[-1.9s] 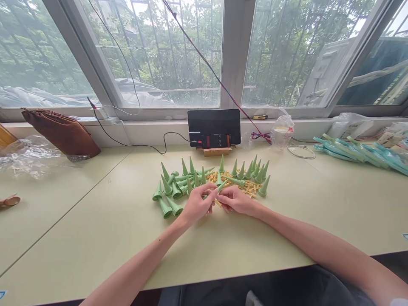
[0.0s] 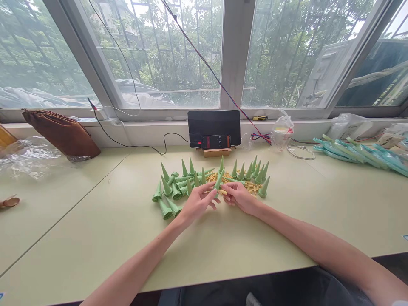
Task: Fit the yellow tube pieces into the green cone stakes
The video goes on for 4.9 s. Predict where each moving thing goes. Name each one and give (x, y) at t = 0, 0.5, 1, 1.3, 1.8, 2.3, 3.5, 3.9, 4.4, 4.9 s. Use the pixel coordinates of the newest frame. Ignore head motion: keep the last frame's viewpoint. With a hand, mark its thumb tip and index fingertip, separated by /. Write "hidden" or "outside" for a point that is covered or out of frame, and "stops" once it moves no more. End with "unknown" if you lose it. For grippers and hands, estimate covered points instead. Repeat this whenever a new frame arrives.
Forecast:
left hand: (219, 190)/(223, 183) (220, 191)/(225, 190) (218, 189)/(223, 194) (220, 192)/(222, 185) (218, 190)/(219, 184) (219, 190)/(216, 184) (218, 193)/(217, 191) (219, 193)/(217, 195) stops
right hand: (222, 185)/(226, 197) (220, 191)/(227, 203) (221, 188)/(227, 200) (221, 185)/(228, 196) (221, 184)/(227, 196) (219, 189)/(222, 198) (220, 190)/(224, 203) stops

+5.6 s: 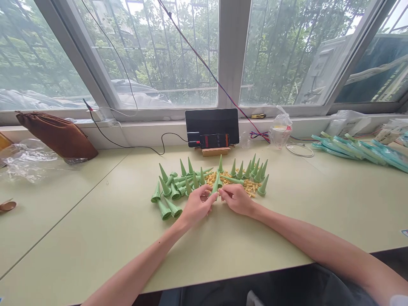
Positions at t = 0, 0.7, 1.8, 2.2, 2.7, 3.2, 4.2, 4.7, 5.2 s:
left hand: (220, 195)/(217, 197) (219, 194)/(216, 190) (219, 195)/(218, 190) stops

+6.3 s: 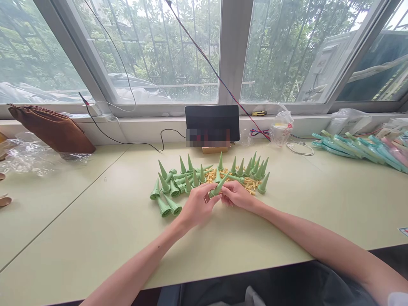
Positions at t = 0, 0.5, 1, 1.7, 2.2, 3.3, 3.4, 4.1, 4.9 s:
left hand: (220, 196)/(221, 188) (220, 197)/(222, 188) (220, 194)/(219, 187) (222, 193)/(220, 194) (223, 194)/(221, 191) (223, 195)/(220, 196) (223, 195)/(220, 195) (224, 193)/(222, 196) (224, 195)/(218, 199)

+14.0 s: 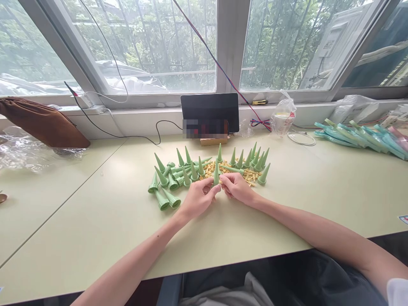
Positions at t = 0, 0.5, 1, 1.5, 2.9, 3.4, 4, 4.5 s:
left hand: (221, 186)/(212, 195) (223, 185)/(219, 194) (223, 186)/(218, 194) (224, 188)/(221, 196) (221, 187)/(215, 195) (222, 184)/(222, 194) (219, 187)/(222, 187) (222, 187)/(215, 197)

